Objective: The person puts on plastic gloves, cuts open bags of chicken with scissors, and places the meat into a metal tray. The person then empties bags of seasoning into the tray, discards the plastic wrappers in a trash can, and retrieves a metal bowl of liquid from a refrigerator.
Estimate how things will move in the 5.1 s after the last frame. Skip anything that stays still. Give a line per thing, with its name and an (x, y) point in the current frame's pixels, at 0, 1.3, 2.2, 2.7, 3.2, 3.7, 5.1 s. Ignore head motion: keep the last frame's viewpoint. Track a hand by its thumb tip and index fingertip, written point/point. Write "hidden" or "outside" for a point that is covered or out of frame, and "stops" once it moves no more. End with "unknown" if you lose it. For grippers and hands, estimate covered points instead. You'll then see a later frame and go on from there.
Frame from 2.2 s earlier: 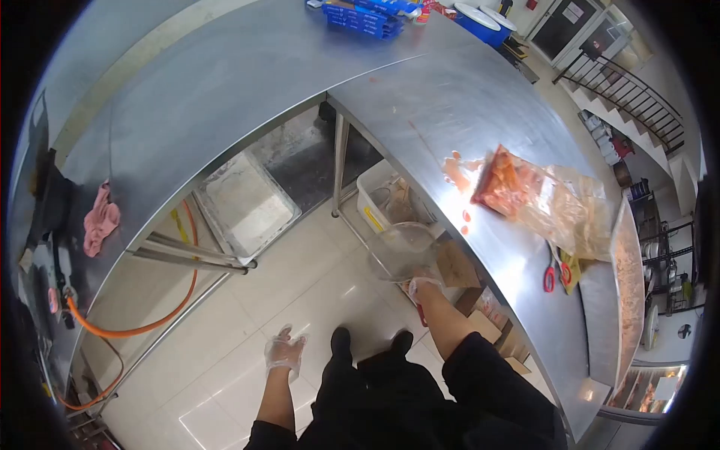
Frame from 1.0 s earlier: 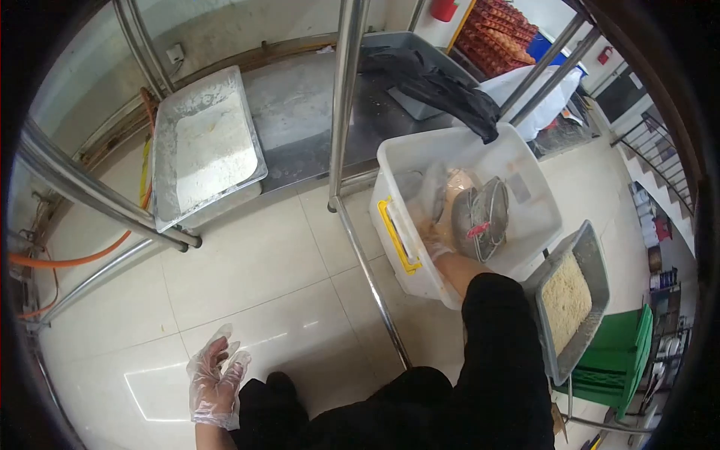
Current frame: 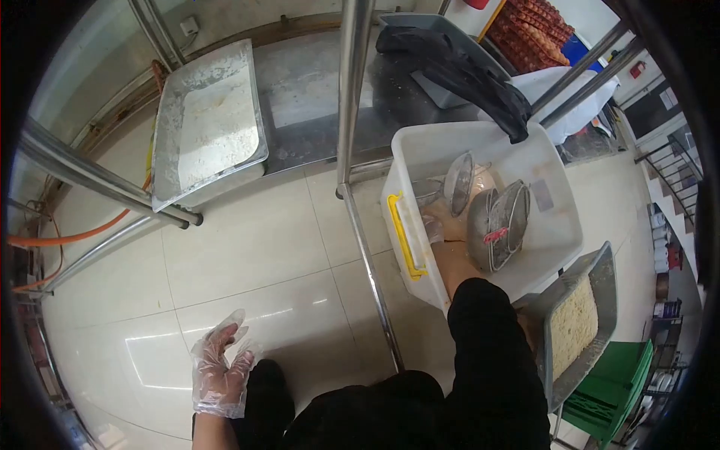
clear bag of orange seasoning powder: (448, 225) (441, 219) (444, 230) (466, 217) (505, 261) hidden hidden
left hand: (247, 355)/(232, 330) (247, 363)/(231, 337) (250, 356)/(236, 328) (250, 361)/(236, 331) (246, 345)/(220, 305) unknown
right hand: (428, 230)/(430, 223) (435, 227)/(436, 225) (454, 209)/(458, 208) (495, 204)/(498, 191) (553, 236)/(544, 222) unknown

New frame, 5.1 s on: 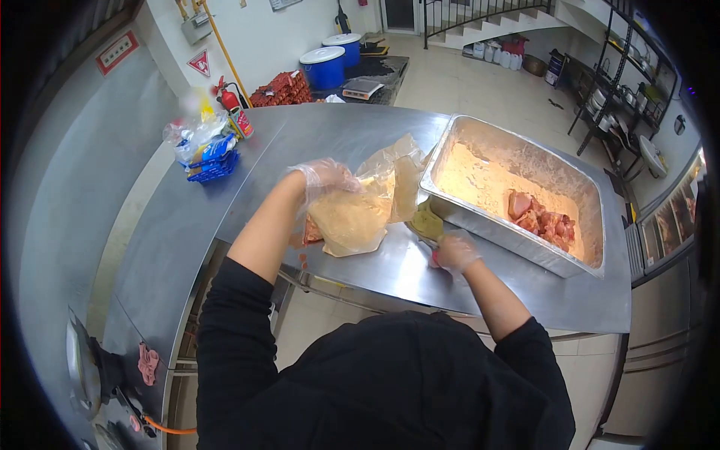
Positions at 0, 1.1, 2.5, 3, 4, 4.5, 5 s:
clear bag of orange seasoning powder: (350, 218) (354, 223) (355, 215) (359, 218) (355, 218) (485, 168) (604, 214)
red-handled scissors: (433, 250) (430, 204) (397, 197) (439, 227) (438, 243) stops
left hand: (360, 184)/(350, 189) (369, 194)/(365, 189) (367, 176)/(366, 173) (345, 152)/(346, 154) (338, 207)/(337, 194) (472, 76)/(474, 99) (581, 127)/(584, 143)
right hand: (442, 254)/(446, 248) (450, 212)/(433, 193) (392, 220)/(390, 200) (438, 235)/(447, 221) (387, 195)/(381, 202) (495, 208)/(530, 176) (604, 237)/(631, 226)

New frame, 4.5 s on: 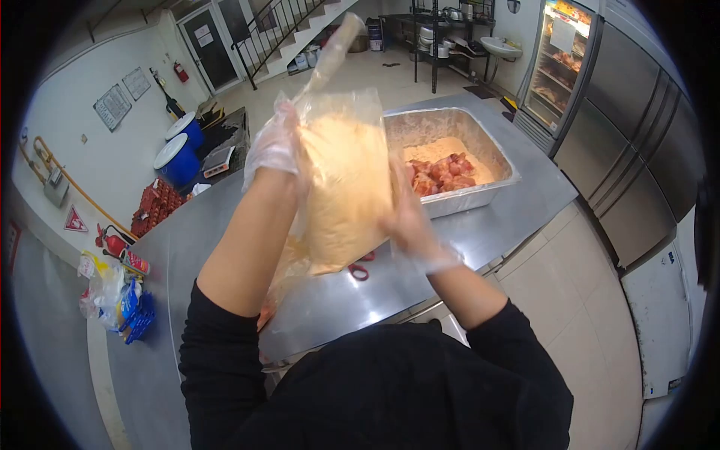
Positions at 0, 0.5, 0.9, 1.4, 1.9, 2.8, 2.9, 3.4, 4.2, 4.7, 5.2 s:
clear bag of orange seasoning powder: (342, 182) (484, 133) (463, 130) (410, 105) (404, 111) (393, 94) (388, 97) (385, 96) (415, 75) (439, 117) (444, 109)
metal tray of seasoning and chicken: (444, 161) (444, 161) (444, 161) (444, 161) (444, 161) (444, 161) (444, 161) (444, 161) (444, 161) (410, 147) (399, 169)
left hand: (282, 105)/(298, 123) (415, 74)/(427, 86) (430, 107)/(437, 126) (387, 78)/(383, 85) (370, 60)/(362, 80) (352, 30)/(354, 50) (343, 34)/(348, 53) (343, 45)/(340, 70) (389, 119)/(375, 100) (384, 121)/(380, 116) (386, 126)/(383, 124)
right hand: (373, 214)/(389, 159) (497, 152)/(517, 123) (486, 111)/(479, 107) (415, 80)/(413, 83) (405, 75)/(407, 79) (400, 53)/(404, 55) (396, 57)/(401, 59) (388, 58)/(391, 57) (441, 29)/(443, 37) (493, 95)/(491, 100) (499, 92)/(493, 97)

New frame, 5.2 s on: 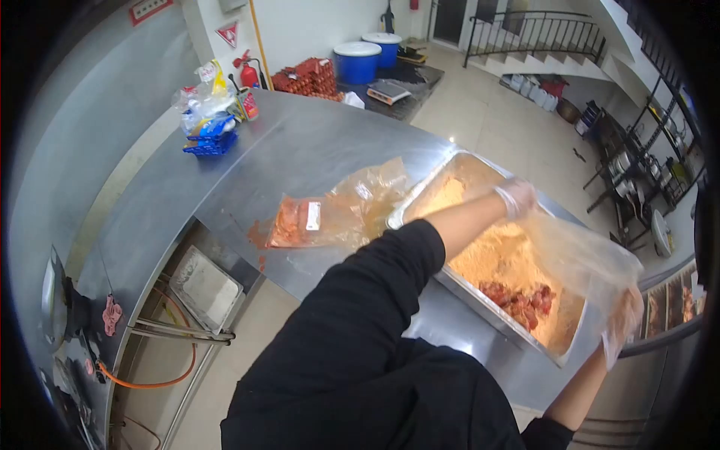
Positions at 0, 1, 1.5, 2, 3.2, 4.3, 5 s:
clear bag of orange seasoning powder: (579, 254) (586, 283) (567, 302) (571, 296) (610, 370) (659, 324) (655, 257)
empty crumpled plastic wrapper: (371, 193) (371, 193) (371, 193) (380, 177) (599, 359) (650, 347) (655, 276)
left hand: (527, 216)/(527, 212) (554, 202)/(544, 203) (518, 195)/(518, 166) (361, 174)/(366, 171) (567, 428)/(586, 392) (641, 345)/(640, 335) (649, 279)/(648, 273)
right hand: (625, 289)/(618, 287) (599, 321)/(603, 315) (567, 351)/(570, 344) (552, 355)/(559, 346) (565, 382)/(573, 364) (614, 428)/(611, 426) (601, 413)/(597, 419)

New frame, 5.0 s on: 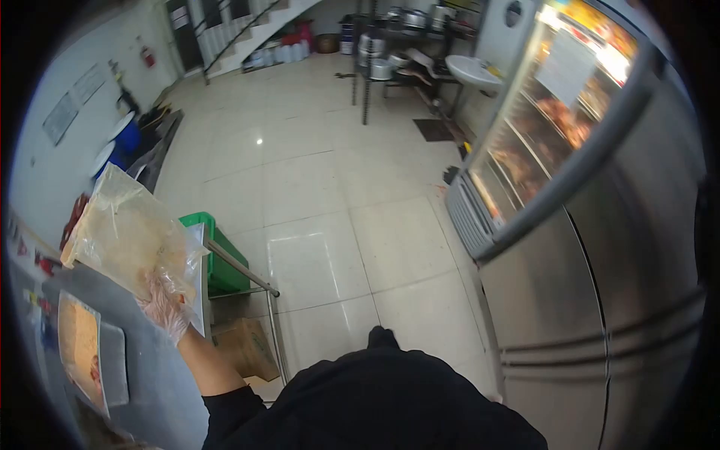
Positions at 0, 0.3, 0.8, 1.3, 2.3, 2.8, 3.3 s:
clear bag of orange seasoning powder: (129, 234) (106, 197) (134, 149) (159, 121) (157, 203) (172, 234) (168, 214)
empty crumpled plastic wrapper: (158, 253) (135, 205) (148, 151) (153, 133) (152, 215) (171, 242) (172, 217)
left hand: (152, 271)/(144, 266) (128, 219)/(118, 225) (148, 159)/(143, 165) (172, 133)/(168, 137) (168, 204)/(167, 210) (186, 220)/(187, 232) (204, 197)/(199, 205)
right hand: (475, 381)/(480, 386) (434, 194)/(440, 199) (359, 187)/(362, 188) (257, 117)/(261, 117) (261, 129)/(269, 128) (267, 115)/(269, 113) (247, 135)/(249, 135)

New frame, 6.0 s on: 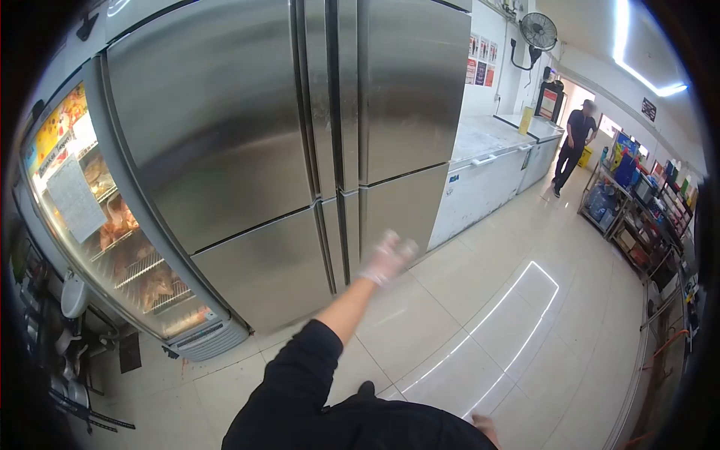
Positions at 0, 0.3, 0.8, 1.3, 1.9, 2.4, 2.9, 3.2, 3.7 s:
stainless steel refrigerator door: (214, 124) (214, 124) (240, 97) (257, 90) (244, 88) (229, 89) (202, 144) (118, 216) (105, 209)
left hand: (413, 248)/(395, 236) (278, 136)/(309, 136) (292, 143)/(294, 118) (306, 128)/(308, 114) (318, 110)/(313, 113) (305, 109)/(307, 121) (255, 194)/(271, 170) (145, 318)/(148, 289) (140, 323)/(100, 293)
right hand: (470, 416)/(472, 419) (451, 347)/(450, 358) (435, 315)/(444, 318) (442, 306)/(450, 314) (446, 296)/(454, 307) (476, 319)/(479, 327) (476, 316)/(481, 322) (474, 318)/(474, 325) (369, 248)/(369, 246)

